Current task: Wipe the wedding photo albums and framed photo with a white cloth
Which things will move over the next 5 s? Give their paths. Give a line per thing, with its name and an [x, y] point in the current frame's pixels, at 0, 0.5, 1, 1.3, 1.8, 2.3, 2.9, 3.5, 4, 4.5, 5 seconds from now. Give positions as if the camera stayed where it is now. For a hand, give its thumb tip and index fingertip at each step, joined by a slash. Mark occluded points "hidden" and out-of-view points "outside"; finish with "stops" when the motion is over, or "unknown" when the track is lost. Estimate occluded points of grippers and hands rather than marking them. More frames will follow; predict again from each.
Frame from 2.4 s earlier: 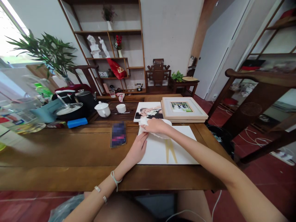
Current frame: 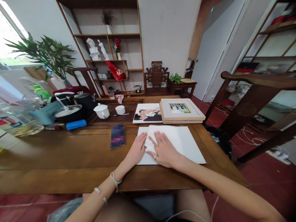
white cleaning cloth: [164, 139] [167, 155] [168, 137] [171, 156] [169, 130] [190, 152] [182, 129] [194, 154] [185, 130] [197, 157] [185, 132]
right hand: [147, 153]/[149, 137] [150, 172]/[148, 151] [156, 151]/[155, 135] [160, 175]/[154, 154] [160, 138]/[159, 129] [181, 164]/[177, 154] [176, 138]/[172, 128] [190, 170]/[179, 155] [177, 140]/[173, 132] [191, 174]/[177, 152] [176, 143]/[174, 134]

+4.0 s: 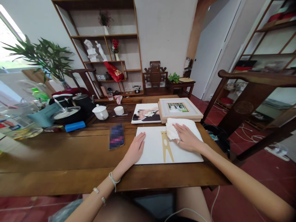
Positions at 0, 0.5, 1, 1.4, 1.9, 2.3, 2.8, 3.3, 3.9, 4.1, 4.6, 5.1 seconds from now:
white cleaning cloth: [183, 129] [194, 156] [183, 131] [184, 135] [184, 143] [176, 133] [184, 155] [179, 142] [176, 129] [174, 129] [162, 127] [159, 129]
right hand: [175, 140]/[172, 131] [189, 172]/[174, 152] [175, 142]/[172, 134] [177, 148]/[171, 136] [175, 155]/[170, 143] [166, 143]/[163, 134] [174, 172]/[165, 155] [169, 156]/[162, 141] [175, 132]/[176, 138] [162, 128]/[166, 135] [150, 126]/[155, 131] [146, 123]/[151, 127]

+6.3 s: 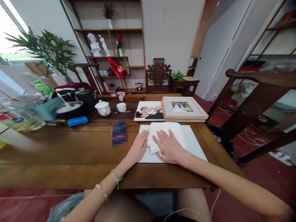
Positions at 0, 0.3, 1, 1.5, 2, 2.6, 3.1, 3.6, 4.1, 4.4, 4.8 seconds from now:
white cleaning cloth: [166, 137] [166, 152] [169, 165] [166, 137] [170, 155] [179, 128] [194, 149] [187, 131] [196, 150] [187, 130] [195, 145]
right hand: [158, 152]/[153, 137] [155, 173]/[149, 150] [156, 191]/[148, 160] [158, 152]/[154, 134] [161, 174]/[154, 150] [176, 136]/[173, 126] [194, 165]/[178, 146] [178, 142]/[177, 135] [192, 167]/[178, 147] [175, 142]/[175, 131] [183, 160]/[179, 148]

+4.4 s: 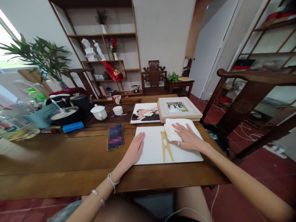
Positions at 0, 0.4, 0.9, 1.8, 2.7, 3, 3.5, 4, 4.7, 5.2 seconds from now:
white cleaning cloth: [182, 130] [189, 144] [186, 140] [195, 158] [164, 128] [180, 128] [157, 128] [158, 132] [160, 139] [159, 139]
right hand: [171, 142]/[170, 132] [179, 160]/[175, 148] [174, 157]/[171, 137] [184, 174]/[174, 153] [152, 128]/[159, 134] [169, 125]/[174, 130] [144, 123]/[150, 128] unknown

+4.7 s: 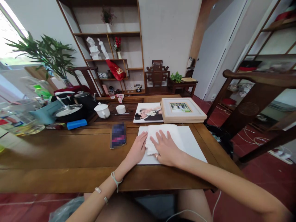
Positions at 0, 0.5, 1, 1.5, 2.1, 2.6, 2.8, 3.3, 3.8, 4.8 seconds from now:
white cleaning cloth: [164, 139] [163, 140] [165, 161] [166, 136] [174, 145] [186, 144] [192, 158] [185, 131] [203, 169] [195, 152]
right hand: [154, 155]/[151, 137] [152, 155]/[151, 138] [151, 182]/[147, 154] [156, 149]/[154, 133] [169, 160]/[164, 145] [179, 159]/[172, 144] [187, 174]/[173, 154] [177, 144]/[175, 133] [204, 189]/[183, 164] [191, 165]/[186, 155]

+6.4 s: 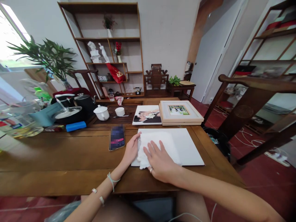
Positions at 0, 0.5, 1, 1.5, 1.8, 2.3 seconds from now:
white cleaning cloth: [158, 149] [151, 153] [173, 146] [174, 146] [176, 146] [230, 146]
large wedding photo panel with white back and gold stand: [167, 147] [167, 147] [167, 147] [166, 146] [163, 144] [199, 115]
left hand: [138, 138]/[142, 133] [131, 133]/[135, 131] [141, 150]/[138, 148] [140, 145]/[139, 144] [136, 141]/[136, 136] [150, 145]/[142, 134]
right hand: [147, 163]/[144, 146] [140, 172]/[136, 153] [186, 160]/[169, 147] [182, 162]/[168, 148] [178, 160]/[171, 145] [194, 147]/[199, 137]

